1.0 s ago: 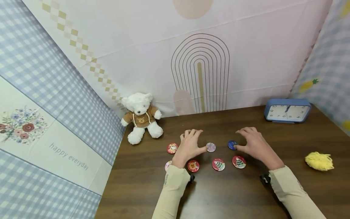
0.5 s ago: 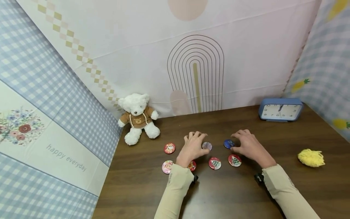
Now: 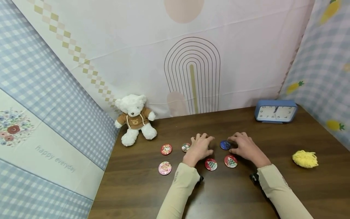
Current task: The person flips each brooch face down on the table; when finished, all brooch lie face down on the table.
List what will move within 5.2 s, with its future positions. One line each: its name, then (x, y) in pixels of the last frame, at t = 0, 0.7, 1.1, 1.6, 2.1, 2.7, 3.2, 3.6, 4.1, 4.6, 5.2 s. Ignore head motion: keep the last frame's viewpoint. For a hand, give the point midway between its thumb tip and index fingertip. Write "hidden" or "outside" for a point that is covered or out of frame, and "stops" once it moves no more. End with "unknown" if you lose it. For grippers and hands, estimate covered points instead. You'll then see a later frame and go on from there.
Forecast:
left hand: (215, 144) (222, 144) (222, 145) (222, 144) (221, 144) (223, 145) (223, 144) (222, 146) (220, 145) (212, 144) (202, 148)
right hand: (229, 145) (228, 144) (227, 145) (227, 145) (229, 147) (227, 143) (228, 144) (228, 144) (225, 144) (216, 145) (206, 145)

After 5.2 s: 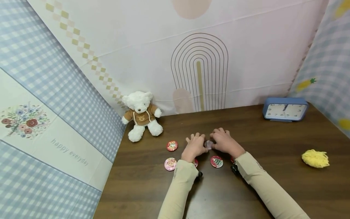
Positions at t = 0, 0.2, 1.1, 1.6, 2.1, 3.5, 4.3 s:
left hand: (208, 145) (207, 146) (208, 145) (208, 144) (209, 144) (205, 142) (193, 145)
right hand: (212, 142) (211, 143) (212, 145) (214, 143) (215, 143) (207, 140) (196, 144)

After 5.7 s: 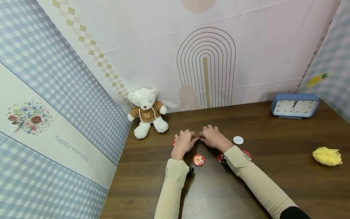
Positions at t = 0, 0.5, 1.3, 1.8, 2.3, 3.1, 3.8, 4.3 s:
left hand: (198, 139) (198, 138) (197, 139) (197, 141) (198, 140) (198, 140) (194, 139) (186, 140)
right hand: (201, 140) (202, 140) (202, 139) (202, 140) (202, 139) (202, 140) (197, 138) (190, 140)

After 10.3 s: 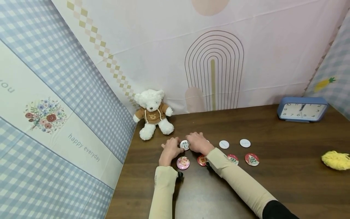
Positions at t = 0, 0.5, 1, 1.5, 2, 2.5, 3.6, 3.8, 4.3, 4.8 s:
pink round brooch: (183, 163) (183, 163) (183, 163) (183, 163) (182, 163) (181, 164) (178, 158) (179, 156) (181, 159) (181, 168)
left hand: (183, 147) (183, 147) (179, 151) (179, 158) (181, 164) (179, 166) (178, 159) stops
right hand: (191, 144) (189, 145) (187, 154) (186, 162) (187, 165) (186, 165) (185, 160) (185, 158) (186, 158) (185, 164)

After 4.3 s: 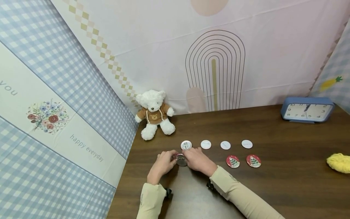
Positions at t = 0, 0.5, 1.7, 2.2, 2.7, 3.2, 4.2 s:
pink round brooch: (182, 160) (182, 169) hidden hidden hidden hidden (179, 167)
left hand: (179, 158) (180, 161) (197, 162) (202, 162) (203, 162) (202, 160) (205, 161)
right hand: (187, 159) (186, 165) (202, 161) (208, 163) (208, 162) (209, 159) (213, 159)

